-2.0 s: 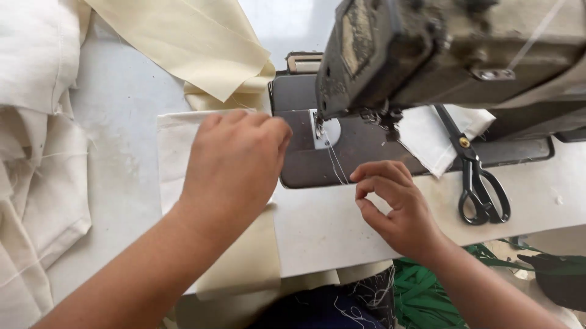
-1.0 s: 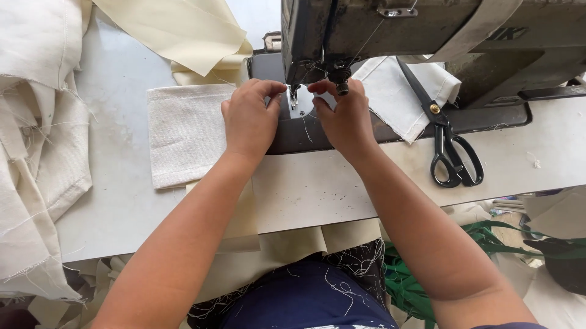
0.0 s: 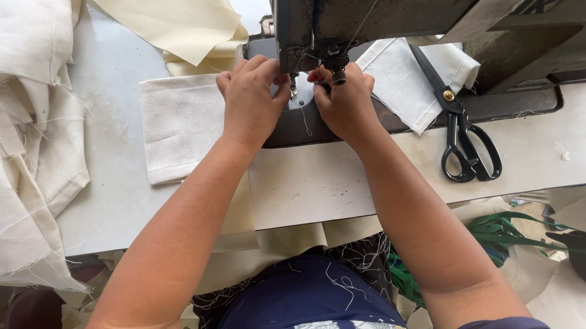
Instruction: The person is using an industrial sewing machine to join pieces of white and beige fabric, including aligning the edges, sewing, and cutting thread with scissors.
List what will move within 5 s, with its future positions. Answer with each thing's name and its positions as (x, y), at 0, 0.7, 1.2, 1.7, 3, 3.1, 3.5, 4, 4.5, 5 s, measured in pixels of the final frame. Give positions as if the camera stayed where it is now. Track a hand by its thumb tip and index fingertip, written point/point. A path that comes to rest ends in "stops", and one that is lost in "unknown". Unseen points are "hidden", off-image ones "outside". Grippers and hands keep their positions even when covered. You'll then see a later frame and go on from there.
white sewing thread: (293, 80) (280, 74) (291, 86) (292, 85) (293, 81) (296, 83) (323, 102) (307, 106) (293, 114) (284, 110)
left hand: (284, 77)/(283, 86) (265, 78)/(274, 76) (281, 89)/(289, 87) (286, 81)/(290, 89) (283, 81)/(288, 87) (284, 81)/(287, 86) (272, 81)/(280, 75) (286, 138)/(308, 120) (276, 133)/(286, 122) (252, 114)/(275, 112)
right hand: (321, 86)/(310, 84) (295, 79)/(295, 81) (304, 94)/(301, 94) (329, 84)/(308, 82) (319, 75)/(317, 75) (318, 70)/(320, 72) (340, 115)/(337, 105) (325, 115)/(309, 95) (318, 129)/(294, 115) (307, 145)/(292, 128)

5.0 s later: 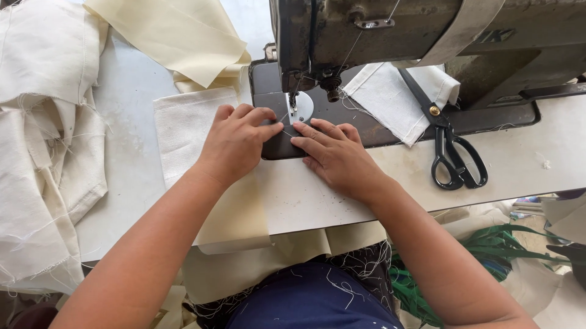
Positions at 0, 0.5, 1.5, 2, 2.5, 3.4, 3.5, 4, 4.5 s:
white folded fabric square: (197, 139) (197, 139) (197, 139) (197, 139) (204, 146) (206, 146) (206, 148) (250, 161) (261, 155)
long beige fabric strip: (212, 80) (212, 80) (212, 80) (212, 80) (214, 88) (212, 90) (214, 91) (251, 95) (258, 90)
white sewing thread: (285, 126) (285, 107) (277, 98) (274, 75) (274, 75) (274, 75) (274, 75) hidden hidden
left hand: (256, 131)/(276, 128) (268, 128)/(291, 123) (265, 124)/(276, 102) (212, 79)/(223, 65) (248, 161)/(245, 125) (257, 170)/(246, 124) (258, 172)/(242, 119) (295, 185)/(282, 128) (305, 180)/(288, 120)
right hand: (306, 157)/(292, 143) (296, 164)/(284, 134) (363, 176)/(356, 158) (347, 174)/(334, 161) (254, 100)/(224, 73) (267, 114)/(238, 90) (287, 134)/(258, 113) (341, 132)/(318, 122) (331, 130)/(308, 115)

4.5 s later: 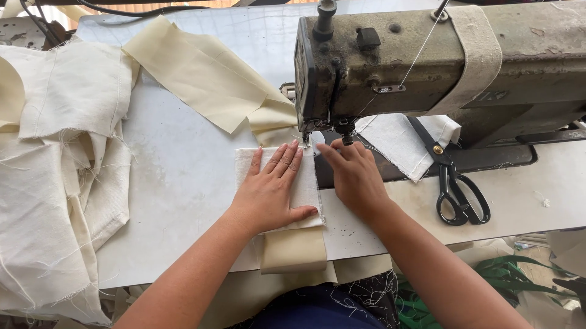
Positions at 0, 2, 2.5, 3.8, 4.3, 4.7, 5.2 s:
white folded fabric square: (278, 188) (271, 179) (271, 179) (273, 180) stops
left hand: (317, 212)/(301, 153) (316, 205)/(301, 149) (317, 204)/(301, 148) (315, 204)/(300, 149) (316, 202)/(301, 147) (314, 202)/(299, 149) (305, 212)/(306, 205)
right hand: (340, 163)/(320, 149) (551, 86)/(548, 71) outside outside unknown

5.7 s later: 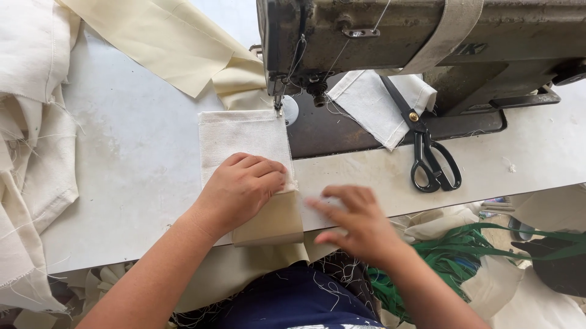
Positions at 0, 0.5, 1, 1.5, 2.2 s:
left hand: (275, 180)/(279, 184) (287, 175)/(270, 117) stops
right hand: (319, 243)/(310, 201) (493, 119)/(523, 96) (503, 125)/(518, 100) (499, 126)/(520, 100) (511, 127)/(502, 110)

